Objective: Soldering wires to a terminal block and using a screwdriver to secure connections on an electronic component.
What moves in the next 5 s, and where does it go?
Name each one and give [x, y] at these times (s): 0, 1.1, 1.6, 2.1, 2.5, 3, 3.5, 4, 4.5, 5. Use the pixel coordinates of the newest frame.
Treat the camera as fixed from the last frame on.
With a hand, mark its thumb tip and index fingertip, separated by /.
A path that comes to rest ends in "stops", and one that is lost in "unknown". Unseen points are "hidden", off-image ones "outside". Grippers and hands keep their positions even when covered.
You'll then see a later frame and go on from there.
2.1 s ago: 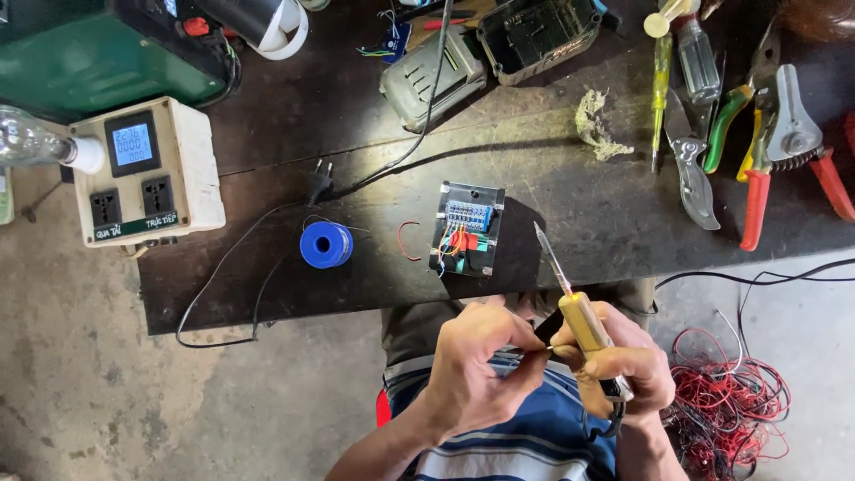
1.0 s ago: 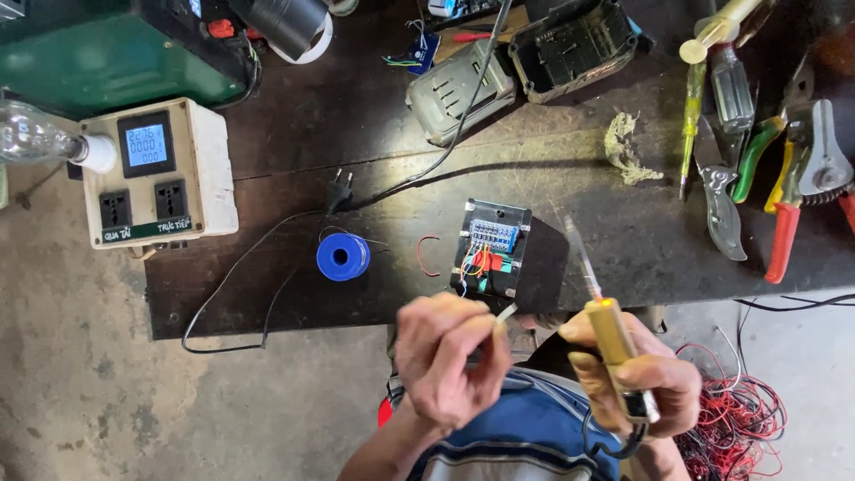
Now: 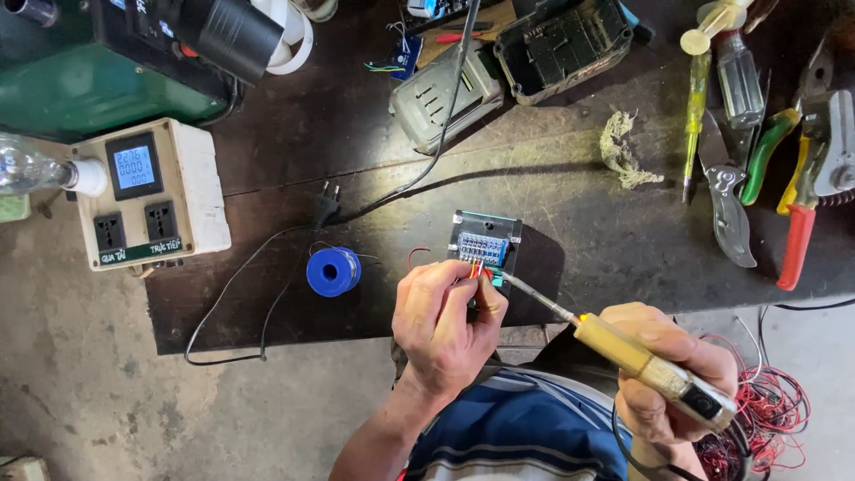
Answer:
yellow-handled soldering iron: [617, 347] [572, 320] [567, 322] stops
short white wire: [480, 270] [479, 269] [481, 270] [482, 268] [482, 267] [486, 297] stops
blue solder spool: [333, 271] [333, 271] [333, 271] [333, 271] [333, 271] [355, 271] [343, 270] [388, 277] [369, 267] [369, 267]
left hand: [483, 274]/[477, 285] [486, 275]/[477, 284] [483, 277]/[478, 285] [485, 287]/[486, 277] [487, 293]/[484, 277] [362, 269]/[355, 249] [351, 258]/[350, 252] [413, 280]/[416, 243] [442, 275]/[451, 266] [458, 271]/[454, 274]
right hand: [650, 352]/[616, 328] [575, 350]/[593, 307] [567, 352]/[589, 313] [562, 354]/[584, 314] [564, 352]/[585, 315] [566, 358]/[586, 314] [564, 354]/[586, 316] stops

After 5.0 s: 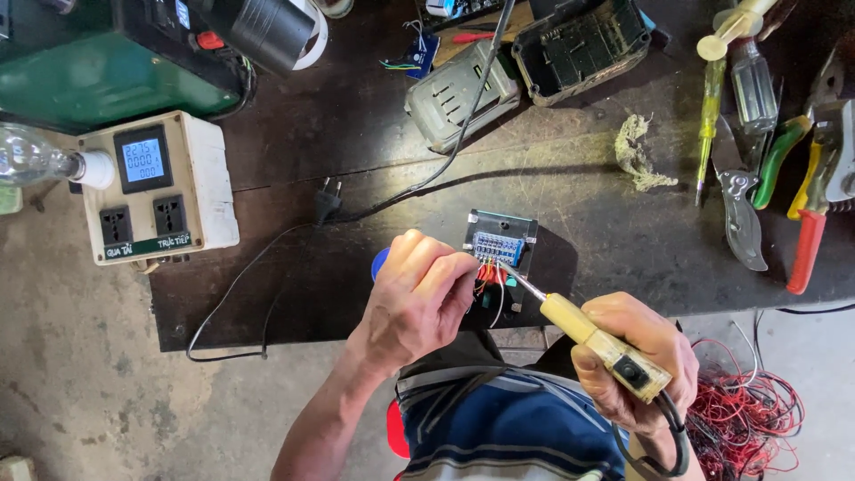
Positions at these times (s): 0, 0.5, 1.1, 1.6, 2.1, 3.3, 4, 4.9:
yellow-handled soldering iron: [581, 327] [582, 327] [582, 328] [582, 330] [581, 329] [582, 332] [659, 353] [669, 350]
short white wire: [501, 297] [501, 297] [501, 297] [501, 297] [501, 297] [498, 268] [490, 294] [509, 295]
left hand: [476, 270]/[471, 273] [481, 270]/[475, 272] [482, 265]/[476, 271] [491, 266]/[481, 270] [490, 265]/[484, 265] [508, 291]/[498, 272] [496, 330]/[445, 305] [499, 318]/[495, 312]
right hand: [581, 353]/[603, 316] [582, 354]/[603, 315] [582, 355]/[602, 316] [583, 355]/[603, 316] [581, 354]/[601, 316] [580, 359]/[599, 319] [678, 389]/[699, 349] [689, 398]/[705, 353]

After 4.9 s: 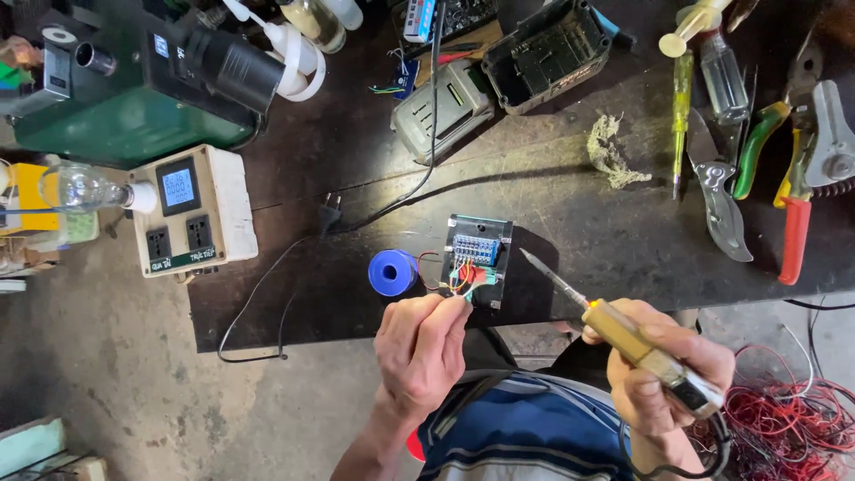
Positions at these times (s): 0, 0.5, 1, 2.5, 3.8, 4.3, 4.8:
yellow-handled soldering iron: [625, 338] [624, 324] [614, 325] [617, 332] [562, 323] stops
short white wire: [472, 290] [469, 299] [547, 358] [459, 297] [458, 289] stops
left hand: [462, 310]/[459, 306] [460, 324]/[457, 324] [528, 366]/[512, 356] [464, 305]/[457, 297] [470, 271]/[462, 271] stops
right hand: [642, 383]/[659, 340] [629, 372]/[656, 332] [575, 365]/[627, 359] [607, 370]/[634, 362] [559, 343]/[572, 312] [554, 335]/[566, 308] [553, 334]/[565, 309]

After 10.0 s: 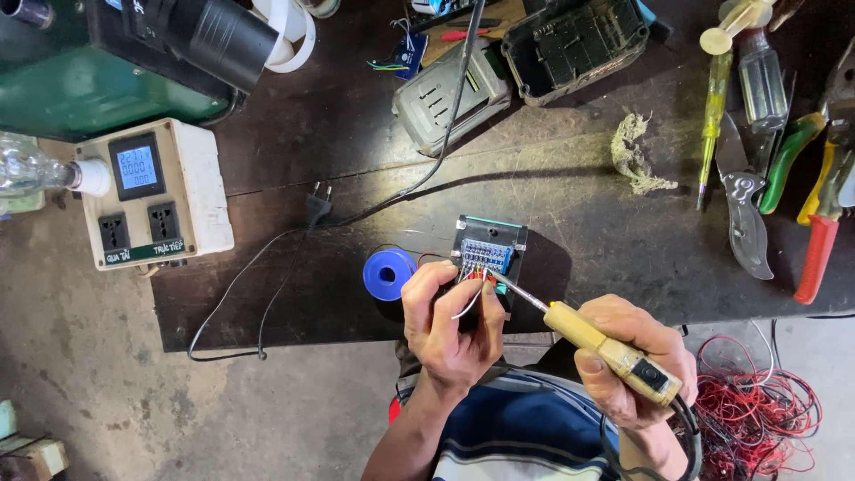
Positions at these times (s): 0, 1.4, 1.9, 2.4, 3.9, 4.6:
yellow-handled soldering iron: [589, 335] [593, 320] stops
right hand: [588, 358]/[597, 329] [596, 337]/[610, 309] [598, 335]/[611, 306] [597, 336]/[604, 308] [601, 344]/[614, 313] [596, 342]/[601, 312]

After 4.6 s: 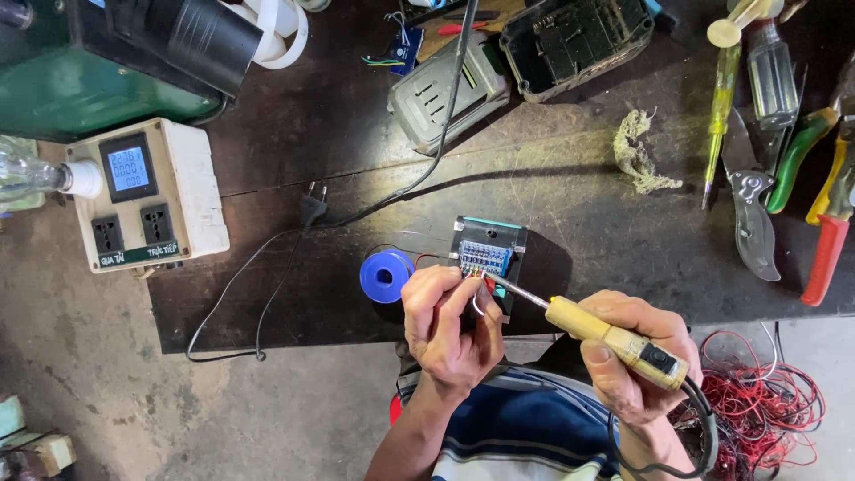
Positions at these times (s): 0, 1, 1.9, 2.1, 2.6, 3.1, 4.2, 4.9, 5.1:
yellow-handled soldering iron: [592, 327] [661, 323] [690, 305] [691, 303] [691, 293] [686, 298] stops
short white wire: [474, 298] [475, 300] [473, 303] [474, 303] [474, 297] [478, 301] [499, 280] [476, 297] [476, 297]
left hand: [480, 285]/[481, 281] [482, 286]/[482, 279] [480, 280]/[475, 271] [478, 279]/[474, 273] [476, 286]/[469, 281] [478, 316]/[466, 303] [517, 308]/[502, 280] [516, 332]/[467, 293] [500, 357]/[450, 321]
right hand: [597, 347]/[602, 316] [681, 341]/[686, 309] [719, 330]/[730, 303] [722, 322]/[731, 299] [707, 304]/[719, 288] [700, 324]/[715, 298] [697, 339]/[711, 306] [695, 340]/[712, 306] [687, 340]/[713, 304]

